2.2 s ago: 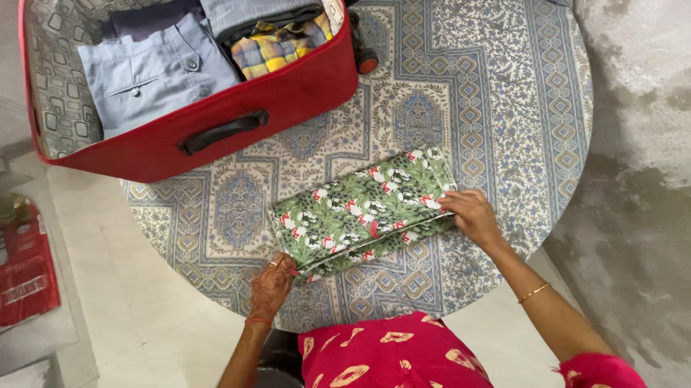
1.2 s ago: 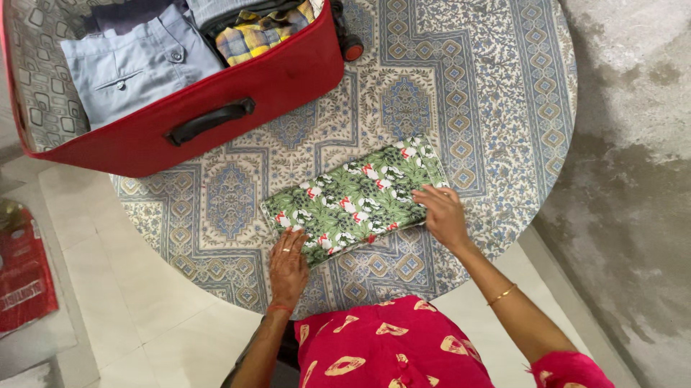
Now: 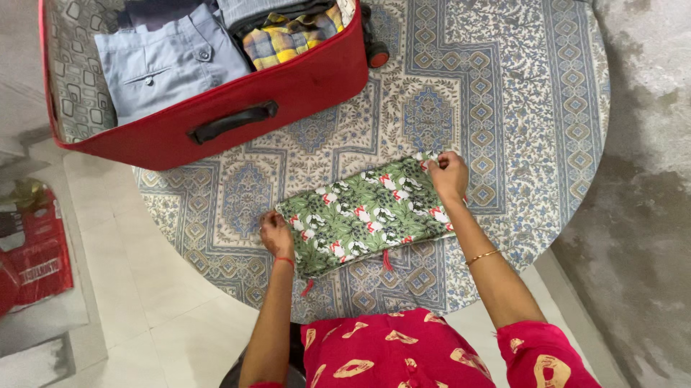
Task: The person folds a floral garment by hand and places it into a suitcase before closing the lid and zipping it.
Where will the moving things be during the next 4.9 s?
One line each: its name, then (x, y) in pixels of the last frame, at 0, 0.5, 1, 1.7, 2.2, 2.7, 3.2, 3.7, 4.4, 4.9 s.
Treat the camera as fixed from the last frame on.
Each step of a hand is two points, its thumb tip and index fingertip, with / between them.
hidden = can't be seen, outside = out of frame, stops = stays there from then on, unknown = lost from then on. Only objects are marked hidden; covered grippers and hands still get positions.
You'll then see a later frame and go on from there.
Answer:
left hand: (277, 213)/(275, 212) (280, 205)/(278, 204) (280, 209)/(276, 203) (279, 209)/(273, 204) (276, 207)/(267, 204) (277, 205)/(269, 201) (292, 219)/(269, 206) (304, 250)/(265, 225) (353, 251)/(341, 222) (366, 259)/(355, 224)
right hand: (430, 161)/(440, 160) (436, 172)/(444, 163) (442, 158)/(446, 154) (429, 151)/(430, 150) (441, 147)/(444, 146) (438, 150)/(445, 146) (418, 209)/(420, 187) (424, 239)/(415, 227) (411, 237)/(404, 215) (447, 207)/(469, 193)

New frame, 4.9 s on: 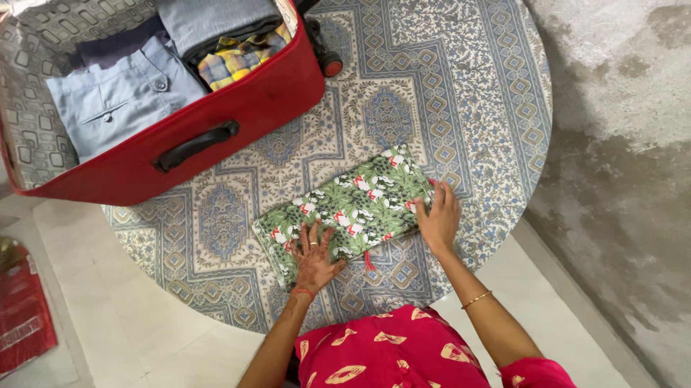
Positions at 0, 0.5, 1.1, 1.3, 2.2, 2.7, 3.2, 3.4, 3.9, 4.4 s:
green floral garment: (343, 216) (344, 213) (359, 214) (353, 215) (331, 221) (325, 227) (328, 228) (329, 227) (323, 228) (307, 229)
left hand: (349, 262)/(334, 229) (400, 201)/(402, 176) (403, 159)/(421, 150) (401, 159)/(413, 155) (340, 178)/(356, 174) (364, 199)/(375, 178) (357, 198)/(374, 179) (355, 181)/(385, 170) (343, 170)/(350, 170) (271, 212)/(275, 199)
right hand: (418, 199)/(437, 183) (435, 188)/(441, 189) (421, 207)/(433, 203) (421, 208)/(431, 203) (367, 249)/(368, 236) (349, 240)/(359, 211) (361, 231)/(366, 211) (382, 223)/(399, 205) (368, 234)/(378, 222) (315, 275)/(296, 259)

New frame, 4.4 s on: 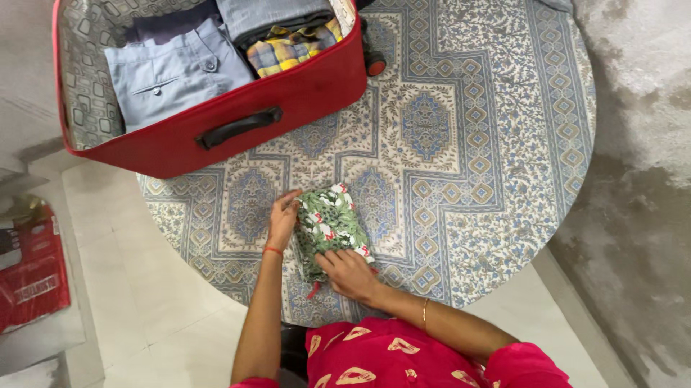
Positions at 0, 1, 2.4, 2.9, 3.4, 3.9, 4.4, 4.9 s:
green floral garment: (331, 227) (323, 234) (324, 241) (351, 193) (353, 225) stops
left hand: (297, 206)/(301, 194) (303, 223)/(293, 204) (325, 201)/(333, 201) (312, 211)/(328, 202) (354, 249)/(362, 236) (389, 230)/(379, 224) (371, 238)/(368, 234) (378, 231)/(378, 217)
right hand: (335, 273)/(319, 255) (320, 287)/(314, 267) (343, 247)/(346, 239) (383, 218)/(369, 210) (407, 247)/(404, 230) (402, 245)/(401, 236) (387, 229)/(388, 225) (395, 239)/(389, 235)

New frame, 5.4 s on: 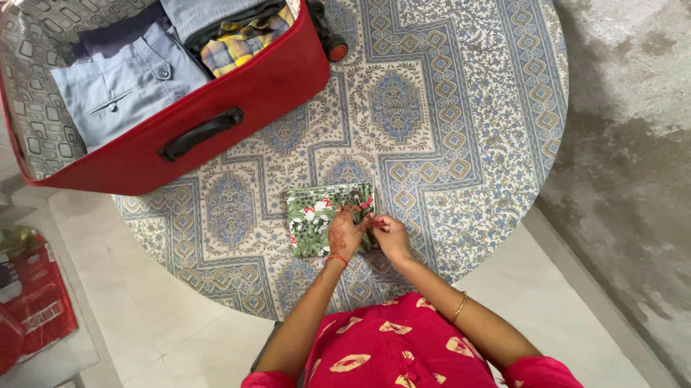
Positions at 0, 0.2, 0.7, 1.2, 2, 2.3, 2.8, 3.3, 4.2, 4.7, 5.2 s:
left hand: (371, 215)/(357, 210) (368, 217)/(355, 211) (357, 222)/(352, 213) (358, 223)/(353, 214) (349, 217)/(326, 195) (346, 217)/(323, 195) (349, 216)/(331, 194) (361, 199)/(359, 181) (369, 190)/(358, 172) (331, 210)/(324, 190) (332, 221)/(316, 197)
right hand: (373, 227)/(371, 224) (373, 228)/(370, 225) (368, 223)/(377, 218) (368, 220)/(370, 218) (356, 219)/(355, 212) (352, 221)/(351, 216) (361, 226)/(362, 220) (366, 225)/(373, 226) (359, 248)/(357, 242) (344, 217)/(341, 191) (336, 225)/(346, 190)

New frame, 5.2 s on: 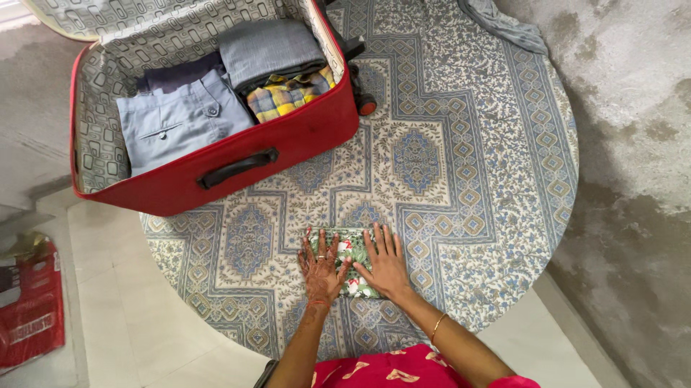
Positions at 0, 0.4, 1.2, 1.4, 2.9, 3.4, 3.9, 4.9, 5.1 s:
green floral garment: (348, 261) (349, 260) (349, 224) (349, 221) (355, 243) (353, 249) (353, 245) (351, 251) (340, 245)
left hand: (350, 258)/(337, 234) (338, 245)/(326, 222) (318, 227)/(315, 212) (310, 237)/(312, 229) (352, 246)/(340, 225) (335, 262)/(312, 245) (327, 262)/(305, 252) (319, 264)/(312, 238) (308, 268)/(299, 235)
right hand: (354, 263)/(367, 230) (367, 243)/(376, 218) (384, 224)/(382, 216) (390, 228)/(383, 223) (357, 245)/(369, 215) (381, 248)/(398, 226) (382, 246)/(387, 245) (381, 248)/(378, 217) (374, 244)/(370, 214)

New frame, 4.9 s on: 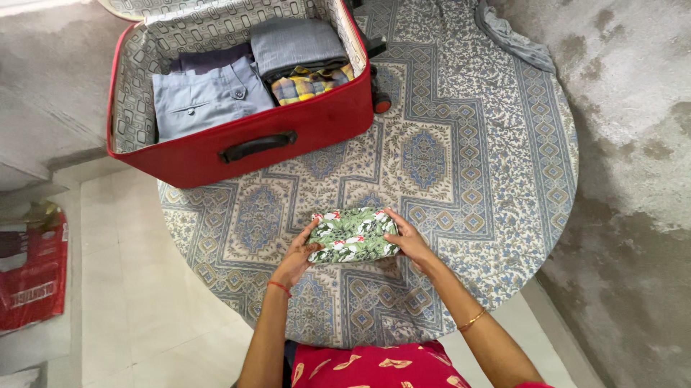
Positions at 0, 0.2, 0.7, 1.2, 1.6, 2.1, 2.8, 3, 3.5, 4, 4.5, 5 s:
green floral garment: (353, 235) (342, 225) (268, 168) (220, 144) (210, 114) (263, 42) (316, 85) (311, 82) (304, 74) (285, 39) (285, 39) hidden
red suitcase lid with patterned lining: (162, 8) (162, 8) (162, 8) (162, 8) (162, 8) (162, 8) (162, 8) (162, 8) outside outside outside (229, 34)
left hand: (321, 244)/(317, 220) (312, 244)/(306, 213) (243, 212)/(244, 166) (208, 191)/(215, 141) (209, 170)/(211, 121) (265, 96)/(260, 54) (313, 132)/(304, 100) (307, 126)/(301, 98) (174, 37)/(146, 18) outside outside outside/(186, 18)
right hand: (382, 235)/(383, 206) (377, 228)/(376, 201) (328, 184)/(331, 155) (300, 166)/(308, 138) (300, 136)/(303, 107) (340, 67)/(333, 37) (369, 102)/(361, 82) (366, 102)/(359, 81) (353, 86)/(358, 70) (355, 58)/(353, 44) outside outside/(289, 1)

